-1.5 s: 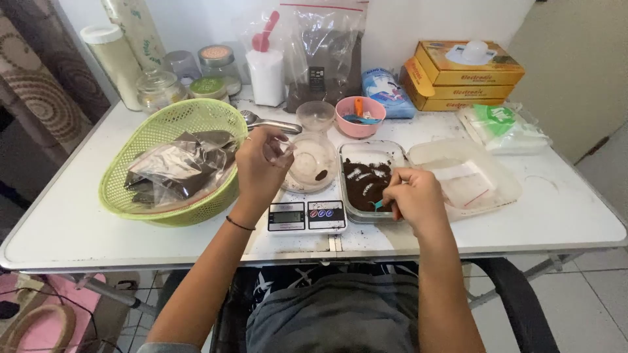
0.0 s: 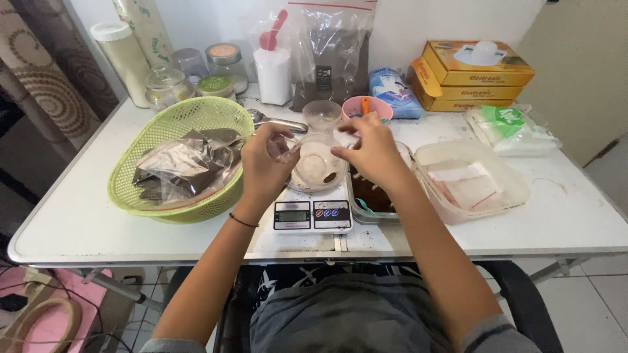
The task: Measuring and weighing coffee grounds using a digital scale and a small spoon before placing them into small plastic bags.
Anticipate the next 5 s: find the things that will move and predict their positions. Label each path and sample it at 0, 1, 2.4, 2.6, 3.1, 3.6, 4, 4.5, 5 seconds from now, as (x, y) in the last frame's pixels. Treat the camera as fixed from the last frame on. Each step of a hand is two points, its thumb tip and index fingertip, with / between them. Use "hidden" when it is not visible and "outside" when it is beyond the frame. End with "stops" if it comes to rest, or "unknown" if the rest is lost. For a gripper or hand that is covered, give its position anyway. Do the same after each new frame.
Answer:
small clear zip bag of coffee grounds: (285, 157) (290, 166) (282, 162) (283, 159) (306, 154) (300, 148) stops
small clear plastic cup: (316, 162) (283, 98) (318, 164) stops
left hand: (300, 149)/(291, 138) (311, 149)/(267, 124) (288, 147)/(268, 113) (289, 149)/(269, 107) (299, 140)/(286, 104) (293, 129)/(264, 93) (290, 126)/(254, 91) (284, 123)/(254, 96) (287, 122)/(255, 97)
right hand: (332, 150)/(341, 129) (317, 97)/(321, 85) (344, 158)/(347, 145) (325, 142)/(331, 119) (326, 120)/(326, 115) (327, 127)/(331, 109) (331, 123)/(342, 103) (326, 128)/(333, 110) (322, 129)/(334, 102)

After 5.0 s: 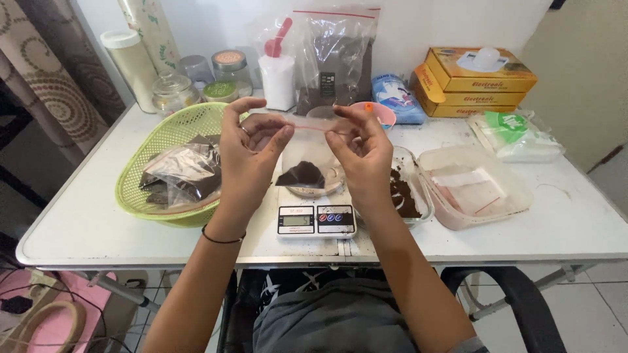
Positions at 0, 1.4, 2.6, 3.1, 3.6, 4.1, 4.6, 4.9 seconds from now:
small clear zip bag of coffee grounds: (305, 156) (309, 172) (315, 171) (228, 145) (210, 157) (207, 163) (208, 160) (193, 167)
teal plastic measuring spoon: (365, 210) (365, 210) (365, 210) (365, 210) (365, 210) (365, 210) (380, 192) (397, 190)
left hand: (292, 128)/(260, 103) (310, 150)/(281, 113) (309, 151)/(308, 122) (215, 109)/(202, 89) (212, 140)/(184, 127) (240, 169)/(230, 145) (229, 159)/(209, 132) (235, 138)/(213, 116)
right hand: (326, 135)/(338, 109) (314, 152)/(333, 119) (328, 147)/(340, 124) (350, 139)/(351, 132) (385, 168)/(383, 170) (363, 223)/(367, 194) (385, 179)/(381, 178) (408, 173)/(402, 176)

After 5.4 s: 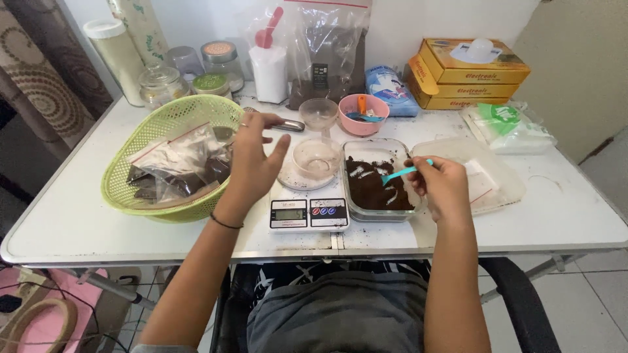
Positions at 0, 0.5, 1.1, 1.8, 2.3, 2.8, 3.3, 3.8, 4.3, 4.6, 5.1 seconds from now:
teal plastic measuring spoon: (403, 172) (369, 141) (361, 148) (374, 165) (394, 175) (386, 145) (361, 138) (407, 167) (389, 185) (392, 182) (398, 163)
left hand: (287, 137)/(281, 123) (286, 148)/(283, 142) (258, 144)/(265, 142) (259, 148)/(266, 144) (264, 146)/(259, 144) (265, 146)/(258, 143) (266, 148)/(258, 143) (271, 150)/(261, 144) (275, 152)/(262, 144) stops
right hand: (414, 160)/(409, 163) (391, 137)/(384, 137) (370, 138)/(365, 142) (383, 155)/(375, 159) (405, 161)/(394, 166) (409, 137)/(399, 139) (370, 138)/(363, 139) (423, 154)/(414, 162) (396, 173)/(388, 178) (400, 169)/(393, 173) (417, 153)/(410, 154)

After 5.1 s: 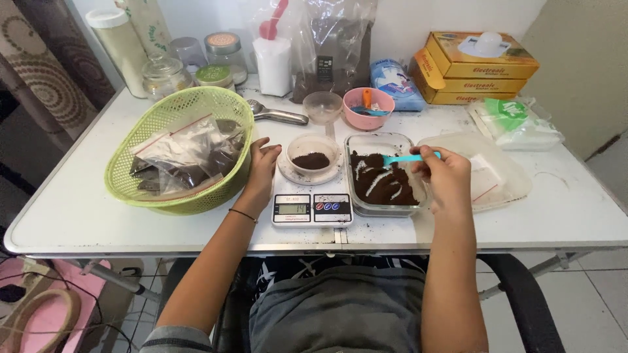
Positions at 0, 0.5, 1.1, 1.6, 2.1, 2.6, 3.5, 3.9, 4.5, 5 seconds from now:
teal plastic measuring spoon: (402, 159) (330, 148) (405, 166) (391, 182) (400, 174) (401, 174) (401, 147) (346, 149) (339, 158) (353, 147)
left hand: (279, 148)/(266, 139) (280, 147)/(269, 139) (281, 147)/(269, 138) (281, 148)/(270, 139) (289, 149)/(266, 139) (303, 193)/(268, 137) (301, 188)/(262, 137) (303, 178)/(266, 140) (301, 177)/(262, 139) (305, 181)/(275, 130)
right hand: (421, 149)/(415, 150) (337, 147)/(333, 144) (419, 145)/(413, 159) (390, 164)/(387, 178) (406, 155)/(399, 168) (408, 153)/(402, 167) (412, 141)/(404, 147) (362, 142)/(351, 142) (354, 152)/(341, 151) (376, 146)/(365, 142)

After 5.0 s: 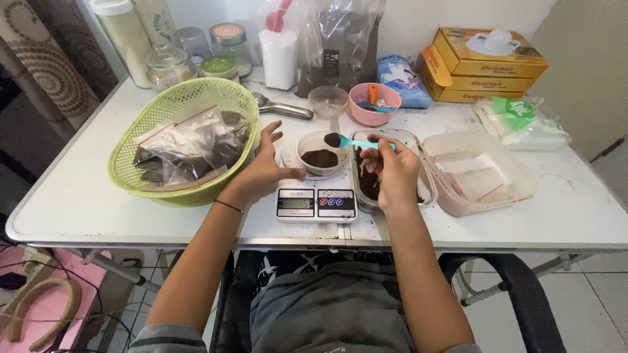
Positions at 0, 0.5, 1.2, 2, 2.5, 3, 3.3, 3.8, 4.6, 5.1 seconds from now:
small clear plastic cup: (322, 154) (319, 153) (313, 147) (314, 149) (347, 146) (368, 139) (389, 147) (390, 151) (396, 152) (324, 127)
teal plastic measuring spoon: (358, 143) (358, 144) (354, 143) (353, 141) (389, 128) (415, 133) (428, 148) (437, 145) (433, 149) (411, 142)
left hand: (309, 176)/(279, 124) (332, 176)/(303, 122) (322, 168)/(292, 122) (322, 170)/(292, 122) (351, 176)/(324, 112) (353, 163)/(391, 111) (359, 136)/(413, 141) (370, 135)/(412, 161) (385, 142)/(417, 169) (343, 152)/(302, 110)
right hand: (381, 142)/(370, 138) (380, 142)/(370, 137) (377, 142)/(367, 136) (375, 143)/(365, 133) (410, 141)/(397, 134) (437, 140)/(422, 137) (439, 150)/(425, 146) (454, 145)/(441, 142) (447, 148)/(434, 143) (434, 148)/(424, 142)

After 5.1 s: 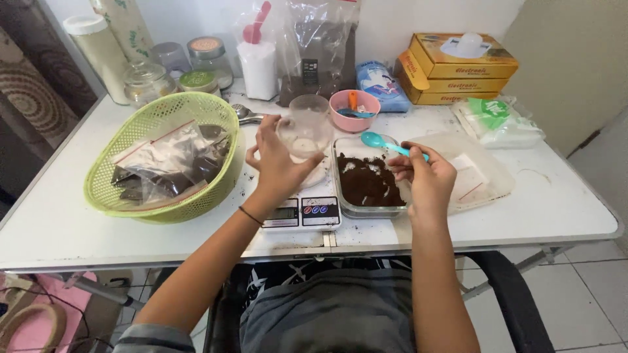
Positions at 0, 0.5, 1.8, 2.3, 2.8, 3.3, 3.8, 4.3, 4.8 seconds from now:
small clear plastic cup: (304, 135) (296, 157) stops
teal plastic measuring spoon: (391, 146) (375, 154) (371, 154) (370, 155) (380, 154) (378, 158) (372, 172) (374, 172) (377, 167)
left hand: (325, 159)/(282, 119) (307, 179)/(265, 135) (313, 212)/(256, 155) (313, 212)/(258, 152) (295, 202)/(251, 149) (261, 152)/(250, 134) (261, 159)/(252, 140) stops
right hand: (414, 150)/(404, 145) (396, 153)/(388, 149) (393, 153)/(385, 148) (393, 153)/(385, 148) (400, 153)/(390, 149) (395, 156)/(384, 155) (385, 163)/(375, 167) (384, 163)/(374, 165) (391, 162)/(381, 162)

